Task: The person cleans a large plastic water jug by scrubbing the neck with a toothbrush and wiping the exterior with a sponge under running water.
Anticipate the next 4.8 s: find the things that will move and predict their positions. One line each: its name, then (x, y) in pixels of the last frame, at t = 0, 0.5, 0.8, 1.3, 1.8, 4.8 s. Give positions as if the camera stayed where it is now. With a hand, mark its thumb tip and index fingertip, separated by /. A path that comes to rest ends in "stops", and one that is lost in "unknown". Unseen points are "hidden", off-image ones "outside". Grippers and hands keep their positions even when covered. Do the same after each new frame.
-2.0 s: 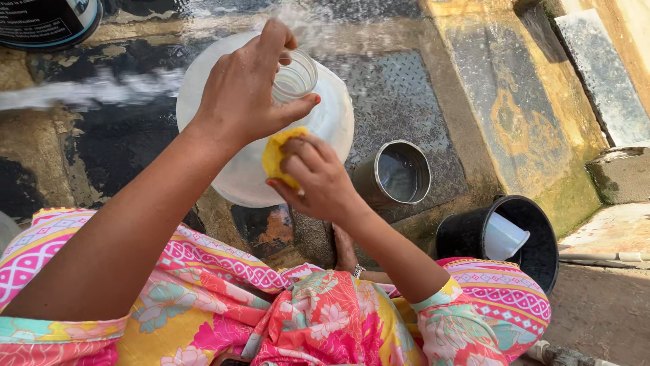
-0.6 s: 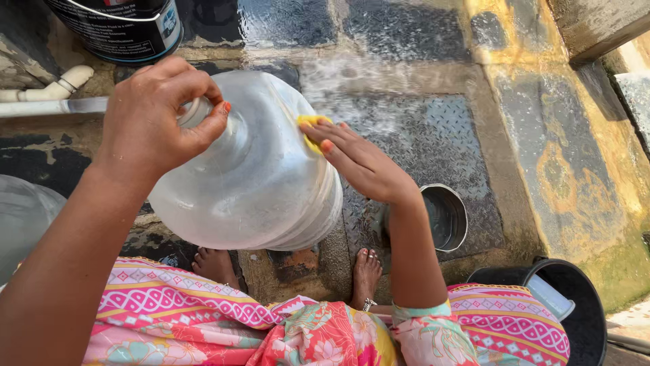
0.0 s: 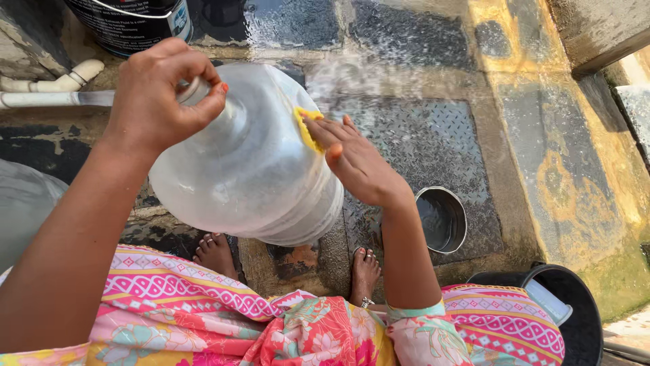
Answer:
large clear plastic water jug: (249, 155) (264, 167) (264, 173) (237, 143) (241, 152) (220, 136)
yellow sponge: (308, 129) (297, 80) (275, 80) (285, 144) (328, 145) (310, 156)
left hand: (226, 88)/(212, 87) (264, 112)/(254, 109) (262, 100)/(254, 91) (201, 73)/(188, 71) (201, 86)/(194, 79) (128, 67)/(125, 60)
right hand: (329, 147)/(307, 113) (320, 91)/(297, 72) (271, 100)/(263, 93) (271, 190)/(276, 147) (354, 159)/(332, 134) (311, 153)/(316, 136)

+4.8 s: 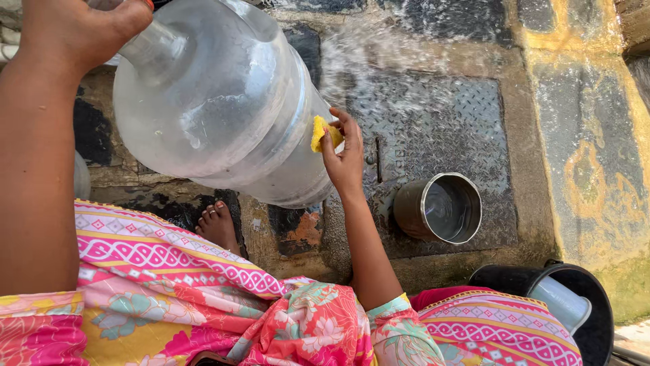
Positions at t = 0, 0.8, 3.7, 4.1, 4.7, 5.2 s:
large clear plastic water jug: (229, 104) (229, 100) hidden (213, 106) (239, 104) (247, 99)
yellow sponge: (324, 133) (277, 76) (311, 119) (339, 127) (370, 137) (315, 100)
right hand: (325, 130)/(333, 112) (266, 133)/(281, 69) (300, 159)/(319, 119) (364, 158)/(326, 158) (381, 141)/(375, 135) (322, 147)/(323, 98)

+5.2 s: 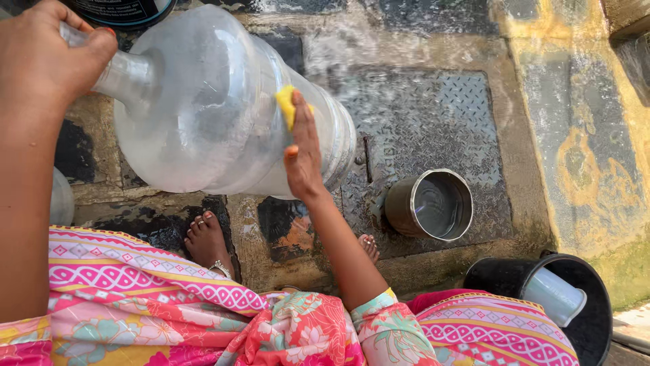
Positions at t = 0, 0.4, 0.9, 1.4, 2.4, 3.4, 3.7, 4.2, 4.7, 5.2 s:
large clear plastic water jug: (225, 107) (231, 108) (232, 116) (219, 120) (233, 123) (231, 127) (227, 126) (225, 127) (225, 128) (230, 120)
yellow sponge: (289, 105) (309, 110) (275, 95) (231, 43) (274, 102) (278, 133) (297, 103) (302, 119) (304, 112) (235, 141)
left hand: (102, 45)/(79, 40) (134, 45)/(104, 12) (167, 62)/(135, 34) (176, 68)/(147, 45) (190, 73)/(165, 50) (191, 79)/(168, 53) (196, 85)/(173, 55) (200, 87)/(178, 58) (200, 85)/(177, 56) (199, 75)/(170, 48)
right hand: (297, 152)/(299, 101) (325, 147)/(320, 104) (283, 137)/(292, 83) (222, 67)/(233, 28) (278, 109)/(271, 97) (289, 147)/(277, 125) (302, 129)/(288, 108) (310, 149)/(274, 121) (310, 141)/(287, 112) (232, 186)/(221, 146)

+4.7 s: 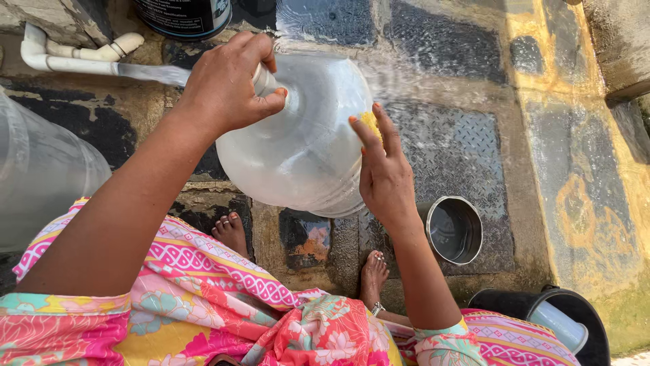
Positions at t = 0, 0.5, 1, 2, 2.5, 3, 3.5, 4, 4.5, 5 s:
large clear plastic water jug: (295, 134) (301, 127) (308, 122) (284, 114) (275, 118) (261, 121) (268, 119) (278, 115) (290, 110) (301, 112)
yellow sponge: (370, 126) (308, 145) (276, 158) (332, 139) (376, 153) (366, 183) (346, 124) (368, 144) (330, 66) (324, 128)
left hand: (281, 94)/(266, 68) (281, 85)/(262, 60) (273, 71)/(252, 51) (200, 64)/(181, 51) (193, 64)/(179, 52) (187, 62)/(172, 52) (184, 56)/(166, 48) (191, 60)/(166, 47) (216, 62)/(189, 39) (246, 75)/(220, 49)
right hand: (370, 152)/(356, 125) (300, 185)/(295, 149) (239, 213)/(252, 154) (323, 192)/(328, 136) (378, 164)/(382, 153) (400, 181)/(360, 168) (343, 181)/(346, 130) (353, 167)/(367, 137) (359, 79)/(329, 52) (297, 183)/(318, 124)

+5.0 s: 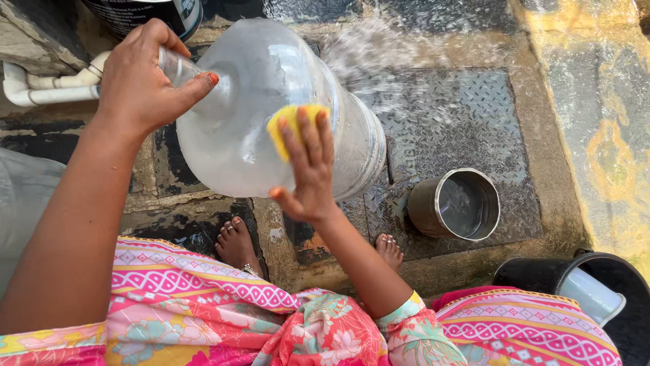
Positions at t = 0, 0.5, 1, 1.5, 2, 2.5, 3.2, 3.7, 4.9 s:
large clear plastic water jug: (274, 112) (272, 110) (261, 112) (259, 118) (257, 120) (258, 120) (258, 121) (261, 114) (255, 122)
yellow sponge: (295, 127) (257, 161) (363, 135) (360, 130) (378, 137) (380, 144) (382, 152) (333, 116) (379, 162)
left hand: (207, 83)/(174, 61) (197, 78)/(164, 62) (182, 75)/(151, 65) (151, 85)/(137, 73) (159, 85)/(145, 77) (161, 78)/(144, 72) (150, 77)/(129, 72) (162, 72)/(138, 65) (155, 77)/(122, 66)
right hand: (273, 190)/(288, 124) (235, 230)/(236, 173) (354, 147)/(365, 121) (349, 144)/(366, 118) (385, 144)/(383, 133) (402, 164)/(355, 156) (412, 148)/(374, 140) (337, 147)/(337, 106) (412, 149)/(368, 147)

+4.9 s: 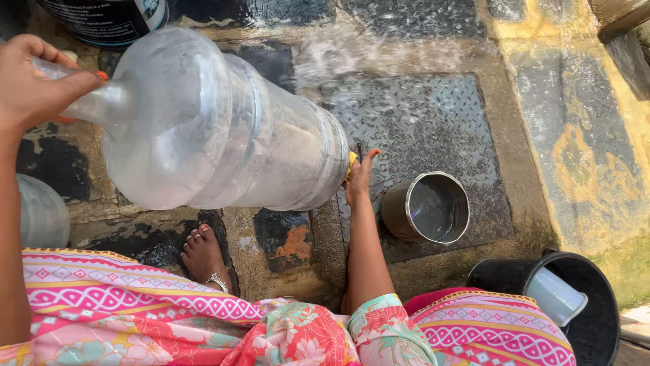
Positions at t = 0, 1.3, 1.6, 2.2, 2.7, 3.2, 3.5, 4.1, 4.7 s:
yellow sponge: (350, 165) (278, 83) (247, 175) (185, 166) (209, 105) (249, 111) (233, 195) (323, 144) (282, 152)
left hand: (106, 77)/(69, 65) (162, 91)/(129, 69) (164, 88)/(131, 64) (171, 86)/(136, 66) (164, 76)/(140, 71) (156, 78)/(135, 68) (148, 73)/(127, 65) (123, 80)/(108, 75) (127, 81)/(113, 76)
right hand: (381, 151)/(340, 149) (319, 102)/(287, 62) (212, 220)/(250, 167) (168, 250)/(164, 168) (159, 168)/(191, 93) (231, 149)/(256, 89) (200, 253)/(220, 188) (314, 156)/(327, 132) (269, 173)/(285, 139)

